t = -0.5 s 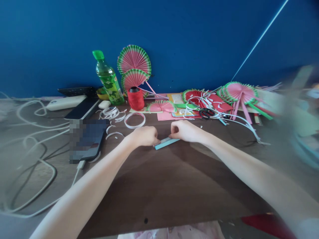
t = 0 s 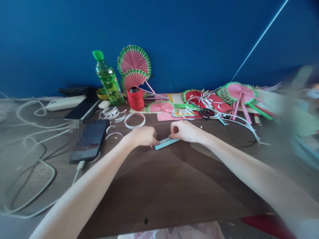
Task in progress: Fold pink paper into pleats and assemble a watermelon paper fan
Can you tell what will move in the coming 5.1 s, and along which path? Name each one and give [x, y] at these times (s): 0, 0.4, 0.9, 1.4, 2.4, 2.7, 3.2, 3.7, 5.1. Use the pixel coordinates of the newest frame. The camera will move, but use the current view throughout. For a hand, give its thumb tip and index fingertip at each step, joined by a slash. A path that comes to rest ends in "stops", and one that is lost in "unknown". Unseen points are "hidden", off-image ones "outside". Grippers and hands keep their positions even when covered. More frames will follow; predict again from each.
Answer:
white tape roll: [135, 120] [135, 120] [135, 120] [135, 120] [139, 120] [150, 119] [162, 121] [165, 120] [160, 117]
left hand: [160, 144]/[152, 148] [157, 145]/[149, 149] [156, 146]/[148, 149] [156, 146]/[148, 150] [141, 129]/[139, 124] [151, 127]/[150, 126] [164, 133]/[166, 130] [163, 131]/[165, 134] [159, 116]/[158, 122]
right hand: [170, 137]/[174, 136] [170, 137]/[174, 136] [170, 137]/[174, 136] [171, 137]/[175, 137] [171, 135]/[172, 134] [169, 123]/[165, 120] [169, 118]/[163, 110] [173, 113]/[167, 110] [173, 113]/[179, 114]

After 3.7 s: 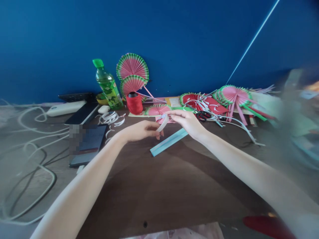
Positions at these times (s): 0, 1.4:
left hand: [161, 134]/[163, 137] [156, 120]/[156, 125]
right hand: [170, 117]/[164, 114] [169, 117]/[175, 118]

